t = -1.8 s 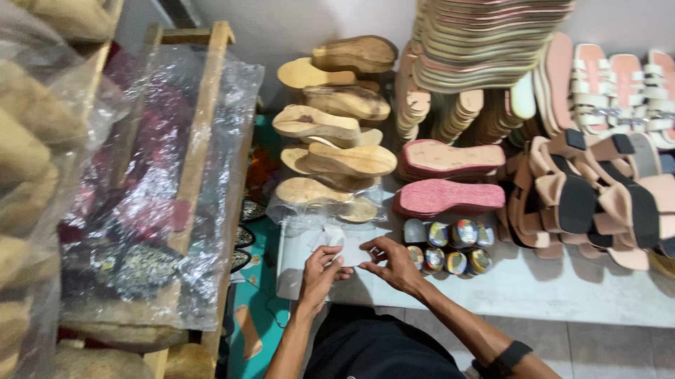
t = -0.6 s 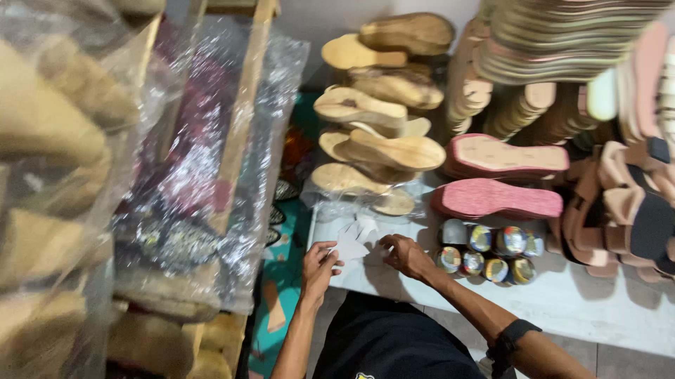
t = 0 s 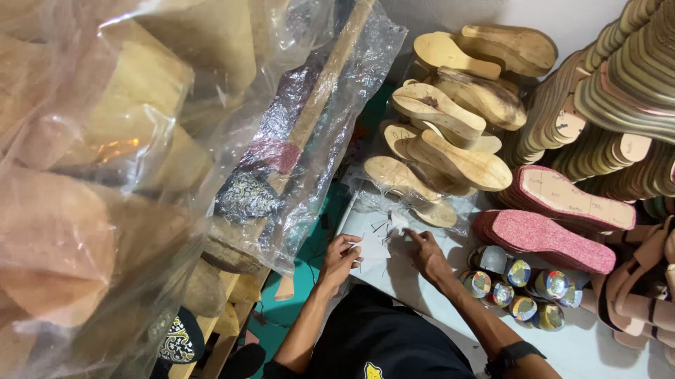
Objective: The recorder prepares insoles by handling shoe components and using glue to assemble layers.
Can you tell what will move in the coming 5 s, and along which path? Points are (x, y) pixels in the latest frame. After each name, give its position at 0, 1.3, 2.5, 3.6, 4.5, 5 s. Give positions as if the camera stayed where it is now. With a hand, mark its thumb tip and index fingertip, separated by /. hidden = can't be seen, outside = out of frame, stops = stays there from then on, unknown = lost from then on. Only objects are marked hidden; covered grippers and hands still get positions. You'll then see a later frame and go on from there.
stack of small white cut-out pieces: (371, 247) (402, 252) (394, 254) (369, 255) (395, 260) (400, 258)
small white cut-out piece: hidden hidden hidden (396, 249) (419, 255) hidden
left hand: (359, 250)/(360, 242) (391, 247)/(391, 245) (382, 256)/(384, 245) (354, 259)/(355, 248) (391, 258)/(395, 251) (394, 256)/(396, 252)
right hand: (413, 254)/(406, 230) (415, 255)/(417, 252) (412, 261)/(410, 255) (404, 252)/(411, 247) (429, 259)/(433, 246) (418, 262)/(423, 258)

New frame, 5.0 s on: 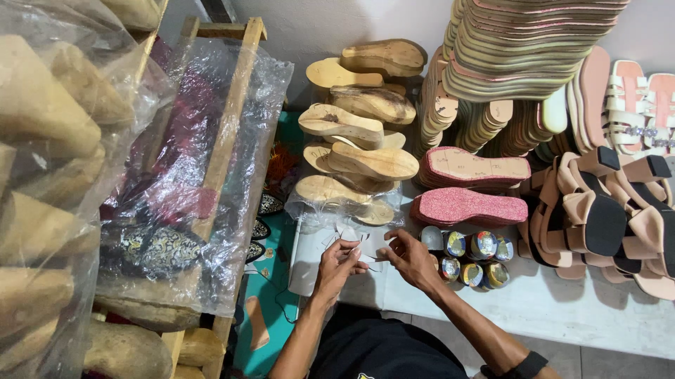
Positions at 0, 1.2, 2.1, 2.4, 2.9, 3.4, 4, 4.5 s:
stack of small white cut-out pieces: (366, 251) (353, 256) (350, 245) (358, 251) (401, 243) (401, 237) (392, 236) (386, 238)
small white cut-out piece: hidden (373, 234) (385, 237) (394, 241) hidden hidden hidden hidden
left hand: (358, 250)/(361, 246) (340, 263)/(340, 255) (338, 254)/(336, 246) (351, 251)/(349, 242) (387, 246)/(390, 237) (383, 235)/(389, 233) (382, 242)/(381, 233) (376, 247)/(373, 235)
right hand: (384, 249)/(389, 244) (385, 266)/(376, 247) (395, 245)/(402, 242) (407, 253)/(403, 235) (418, 251)/(417, 236) (410, 245)/(411, 226) (403, 250)/(404, 229) (405, 260)/(400, 232)

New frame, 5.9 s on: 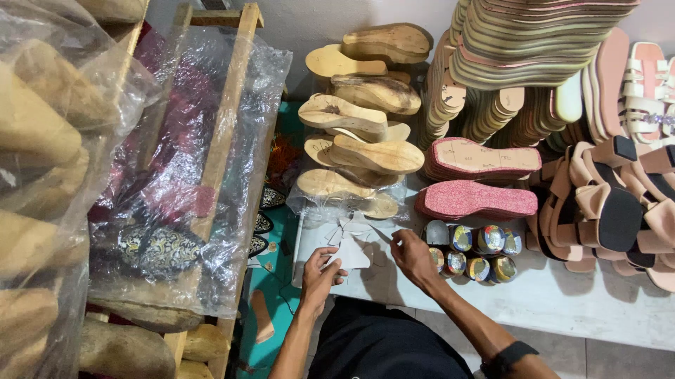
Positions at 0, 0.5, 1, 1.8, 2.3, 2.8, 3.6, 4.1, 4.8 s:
stack of small white cut-out pieces: (350, 254) (363, 249) (362, 253) (365, 249) (349, 257) (348, 262) (354, 260) (362, 257) (364, 253)
left hand: (339, 262)/(338, 252) (350, 255)/(349, 245) (352, 256)/(353, 246) (360, 260)/(355, 245) (340, 267)/(336, 250) (339, 270)/(336, 257) (345, 268)/(342, 255) (356, 269)/(353, 251) (358, 265)/(354, 250)
right hand: (393, 245)/(395, 239) (382, 258)/(386, 249) (375, 266)/(376, 249) (376, 265)/(378, 246) (380, 264)/(379, 245) (387, 260)/(372, 243) (395, 265)/(388, 245) (377, 262)/(374, 237) (369, 272)/(372, 245)

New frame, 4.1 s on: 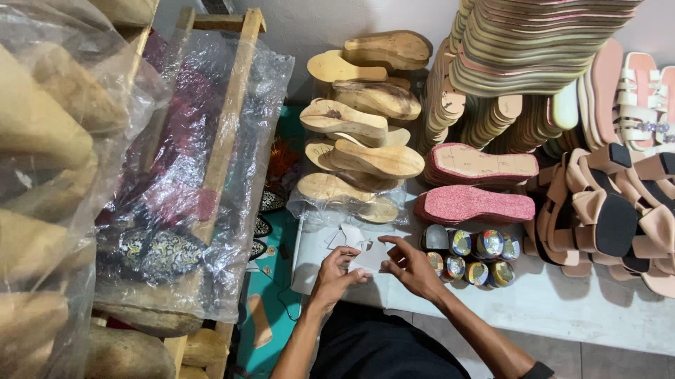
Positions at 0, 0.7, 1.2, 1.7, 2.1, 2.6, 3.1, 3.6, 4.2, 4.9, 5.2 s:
stack of small white cut-out pieces: (368, 260) (371, 257) (369, 253) (365, 257) (350, 255) (351, 261) (362, 264) (372, 259) (370, 262) (366, 257) (361, 258)
left hand: (362, 272)/(359, 254) (364, 269)/(361, 253) (365, 265)/(360, 249) (358, 263)/(355, 250) (342, 265)/(338, 254) (344, 270)/(340, 258) (363, 271)/(357, 257) (369, 271)/(366, 257) (372, 275)/(366, 258) (366, 270)/(356, 251) (360, 272)/(351, 253)
right hand: (384, 266)/(381, 241) (376, 275)/(380, 248) (379, 269)/(377, 253) (382, 269)/(375, 252) (383, 281)/(374, 263) (389, 271)/(381, 260) (391, 248)/(390, 239) (378, 262)/(386, 240) (384, 261)/(388, 247) (377, 270)/(374, 251) (375, 273)/(370, 250)

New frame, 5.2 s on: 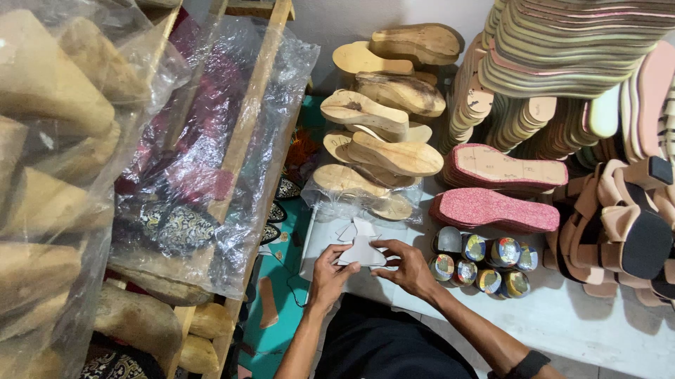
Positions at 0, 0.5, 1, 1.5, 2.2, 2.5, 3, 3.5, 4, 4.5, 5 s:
stack of small white cut-out pieces: (362, 253) (349, 252) (349, 251) (356, 251) (367, 267) (370, 255) stops
left hand: (359, 266)/(352, 247) (346, 266)/(337, 247) (347, 264)/(338, 246) (358, 265)/(350, 248) (377, 279)/(373, 258) (365, 265)/(359, 250) (362, 259)/(362, 250) (364, 259)/(367, 241) (365, 260)/(362, 247) (372, 266)/(365, 248) (371, 269)/(367, 253)
right hand: (374, 268)/(371, 245) (390, 262)/(377, 242) (390, 250)/(389, 245) (393, 261)/(383, 246) (375, 270)/(379, 252) (375, 269)/(384, 240) (381, 262)/(384, 244) (381, 265)/(381, 244) (379, 268)/(384, 240) (380, 271)/(381, 251) (382, 272)/(381, 253)

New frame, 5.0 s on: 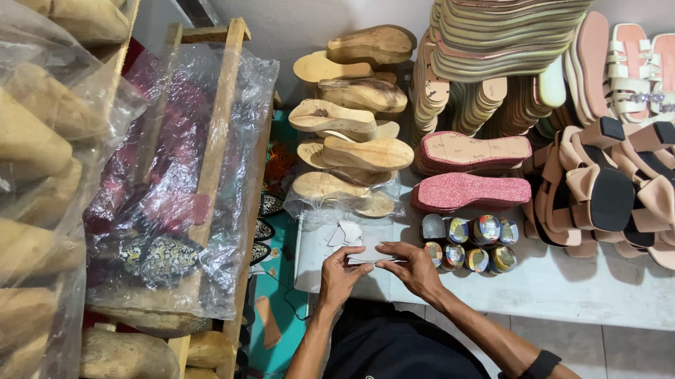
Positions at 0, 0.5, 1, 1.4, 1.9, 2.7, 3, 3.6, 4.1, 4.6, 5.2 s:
stack of small white cut-out pieces: (368, 255) (367, 255) (367, 255) (366, 254) (351, 269) (349, 286) (335, 285) (325, 269) (328, 272) (338, 289) (344, 286)
small white cut-out piece: hidden hidden hidden hidden hidden (391, 256) (380, 259) (368, 265) (352, 270) (343, 281) hidden
left hand: (370, 265)/(364, 251) (366, 265)/(356, 245) (361, 261)/(357, 249) (362, 262)/(358, 250) (342, 279)/(337, 266) (343, 294)/(339, 281) (327, 291)/(323, 278) (319, 282)/(315, 269) (325, 282)/(323, 269) (340, 308)/(335, 284) (343, 303)/(342, 280)
right hand: (380, 266)/(377, 248) (381, 265)/(378, 247) (380, 264)/(376, 249) (383, 261)/(377, 244) (399, 265)/(397, 249) (399, 264)/(391, 246) (394, 266)/(386, 245) (373, 280)/(380, 263) (365, 277)/(363, 264) (351, 287)/(353, 273) (355, 289)/(351, 267)

